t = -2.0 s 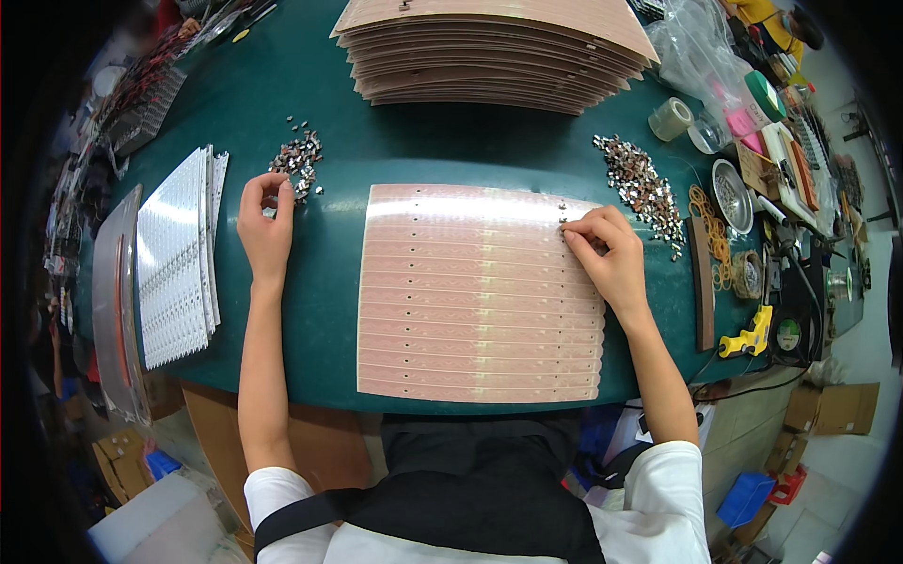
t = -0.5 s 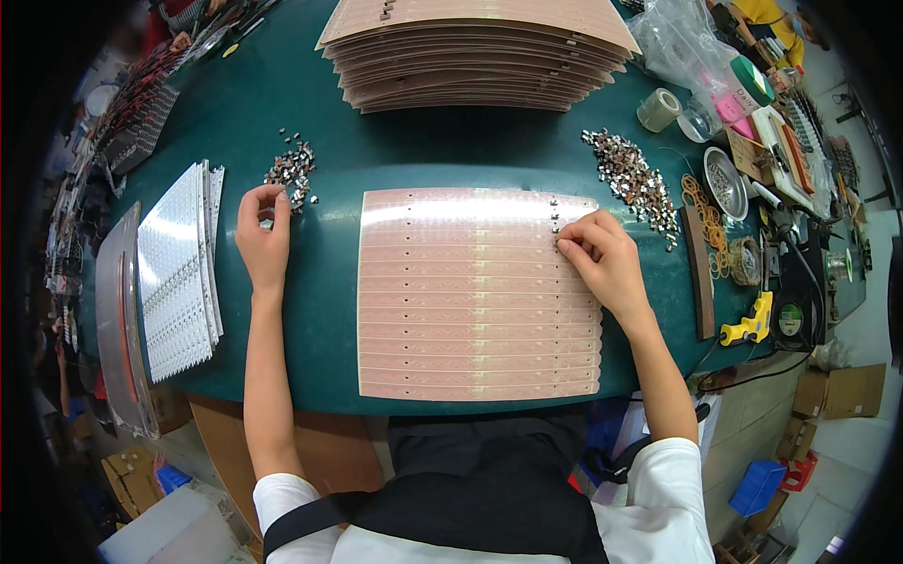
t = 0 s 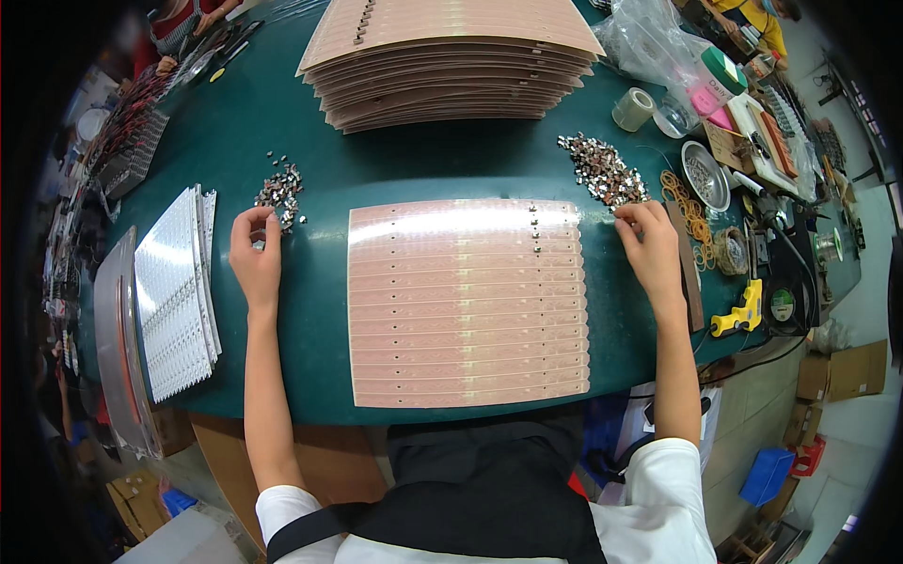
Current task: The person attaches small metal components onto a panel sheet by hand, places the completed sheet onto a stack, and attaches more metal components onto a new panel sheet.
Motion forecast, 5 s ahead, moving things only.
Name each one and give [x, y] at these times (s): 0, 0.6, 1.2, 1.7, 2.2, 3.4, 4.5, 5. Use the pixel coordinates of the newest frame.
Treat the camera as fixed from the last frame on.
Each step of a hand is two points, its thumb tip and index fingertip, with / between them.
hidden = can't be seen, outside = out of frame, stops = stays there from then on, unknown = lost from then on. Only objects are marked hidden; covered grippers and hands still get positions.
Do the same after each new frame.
right hand: [616, 222]/[619, 214] [555, 256]/[557, 251] [543, 260]/[546, 255] [614, 212]/[619, 207] [550, 273]/[554, 270] [659, 243]/[662, 241] [551, 295]/[553, 289] [549, 296]/[551, 291]

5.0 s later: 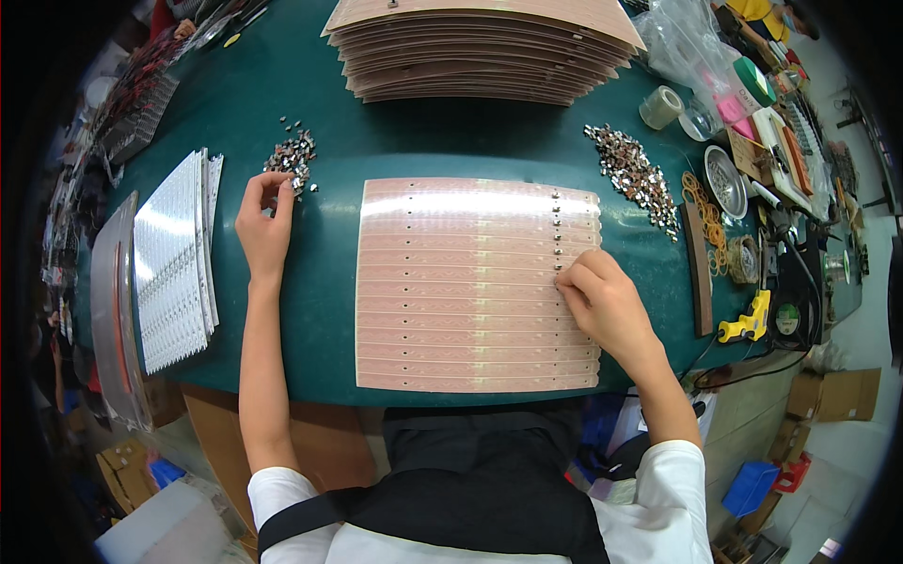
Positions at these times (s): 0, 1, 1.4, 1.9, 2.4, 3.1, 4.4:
right hand: [563, 286]/[566, 281] [582, 283]/[584, 277] [564, 297]/[568, 292] [595, 274]/[598, 267] [633, 241]/[636, 234] [564, 312]/[569, 305] [562, 316]/[565, 309]

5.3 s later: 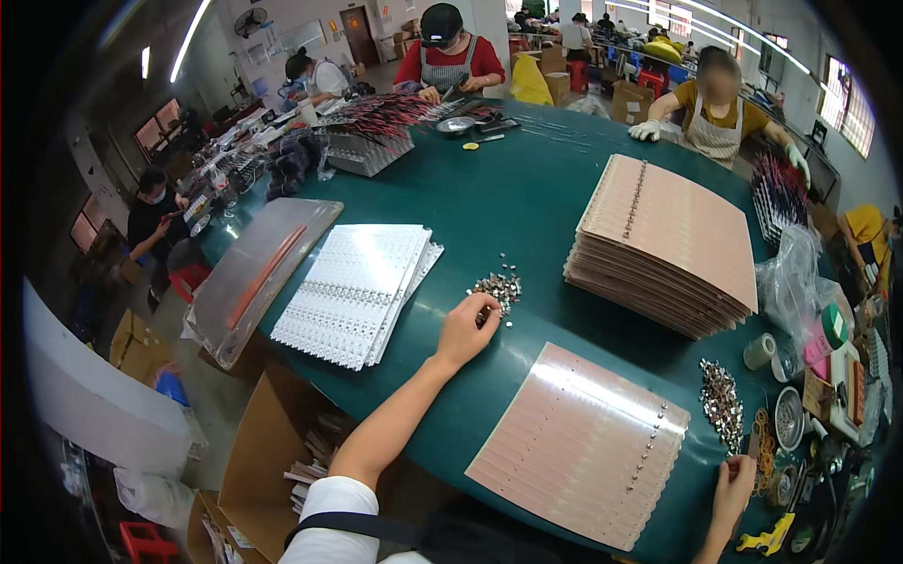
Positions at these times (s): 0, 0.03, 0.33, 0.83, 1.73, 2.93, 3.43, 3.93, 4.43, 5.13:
left hand: [499, 308]/[497, 303] [498, 308]/[497, 303] [491, 289]/[489, 284] [491, 294]/[491, 289] [490, 292]/[489, 287] [495, 292]/[495, 287] stops
right hand: [728, 465]/[733, 464] [725, 465]/[730, 463] [667, 478]/[666, 471] [632, 493]/[636, 488] [736, 443]/[740, 440] [645, 499]/[648, 490] [623, 504]/[630, 496] [642, 498]/[647, 489] [719, 456]/[722, 453] [621, 512]/[628, 509]

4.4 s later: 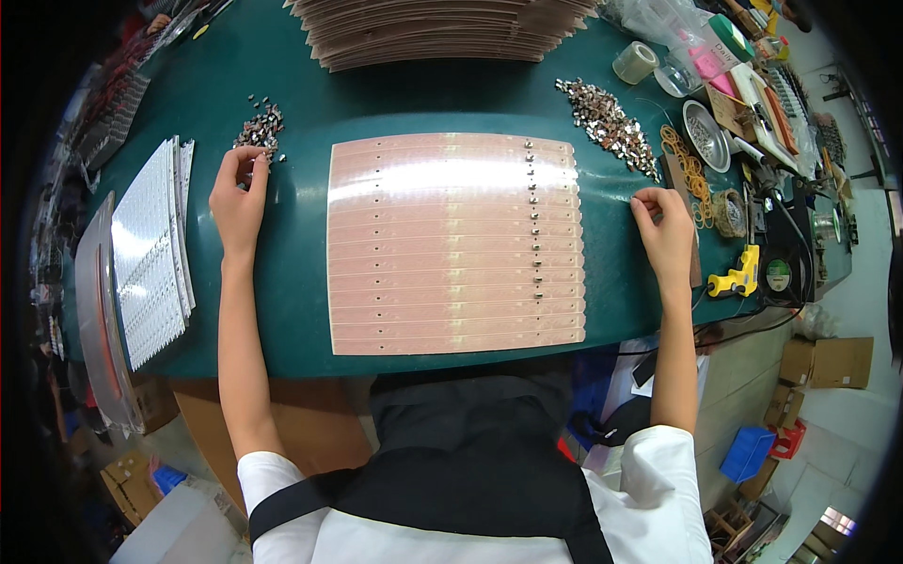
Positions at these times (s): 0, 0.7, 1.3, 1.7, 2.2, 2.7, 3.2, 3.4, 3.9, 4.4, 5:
pink panel sheet: [456, 241] [456, 241] [456, 241] [456, 241] [456, 241] [456, 241] [456, 241] [456, 241] [445, 208] stops
small metal component: hidden hidden hidden hidden hidden hidden hidden hidden hidden [625, 167] [581, 255]
left hand: [261, 156]/[260, 150] [259, 156]/[257, 151] [259, 157]/[257, 152] [259, 156]/[258, 151] [261, 158]/[259, 153] [267, 167]/[265, 162] [266, 161]/[263, 156] [262, 170]/[260, 166] [253, 154]/[249, 142] [361, 275]/[373, 215] [388, 296]/[400, 229]
right hand: [637, 201]/[639, 197] [548, 313]/[553, 308] [549, 314]/[553, 308] [550, 314]/[551, 307] [549, 316]/[551, 308] [541, 322]/[545, 314] [539, 328]/[551, 306] [549, 347]/[565, 315] [534, 318]/[553, 284] [625, 169]/[632, 169] [590, 251]/[578, 242]

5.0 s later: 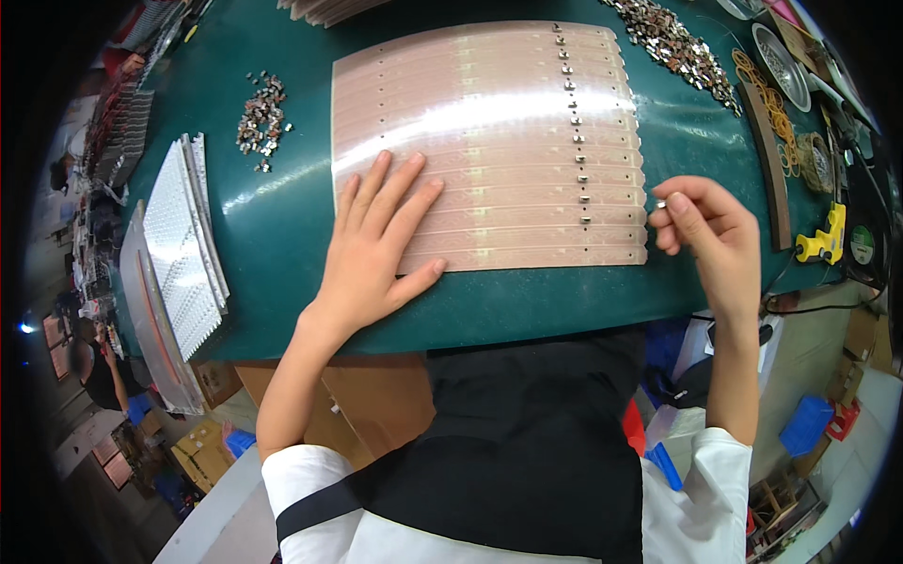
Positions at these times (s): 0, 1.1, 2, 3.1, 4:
small metal component: [660, 204] [588, 240] [583, 242] [583, 242] hidden
left hand: [431, 257]/[435, 180] [274, 163]/[269, 149] [271, 171]/[266, 155] [272, 168]/[268, 151] [283, 174]/[278, 161]
right hand: [670, 199]/[655, 187] [604, 242]/[600, 232] [688, 182]/[686, 171] [659, 246]/[655, 228] [597, 270]/[603, 266]

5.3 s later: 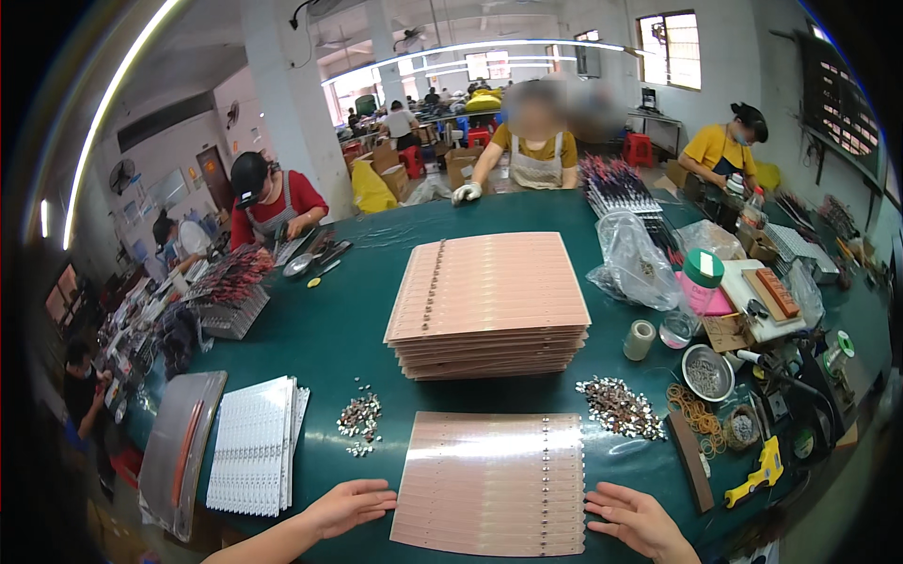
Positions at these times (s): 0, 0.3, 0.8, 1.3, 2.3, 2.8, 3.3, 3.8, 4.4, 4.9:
pink panel sheet: [491, 485] [493, 486] [486, 482] [493, 263] [490, 292] stops
pink panel sheet: [250, 447] [250, 447] [250, 447] [250, 447] [250, 447] [258, 451] [227, 435] [473, 511] [486, 503] [491, 504]
left hand: [381, 494]/[383, 487] [385, 489]/[387, 481] [365, 517]/[364, 484] [404, 273]/[411, 272] [358, 321]/[351, 313] [299, 453]/[281, 456] [135, 419]/[151, 411] outside/[431, 545] [443, 495]/[456, 471] [454, 489]/[459, 455]
right hand: [605, 508]/[601, 488] [604, 509]/[597, 491] [616, 523]/[613, 485] [593, 261]/[582, 247] [628, 288]/[619, 270] [630, 407]/[617, 394] [622, 412]/[619, 404] [604, 408]/[603, 401] [556, 429]/[555, 423] [553, 433]/[552, 428]

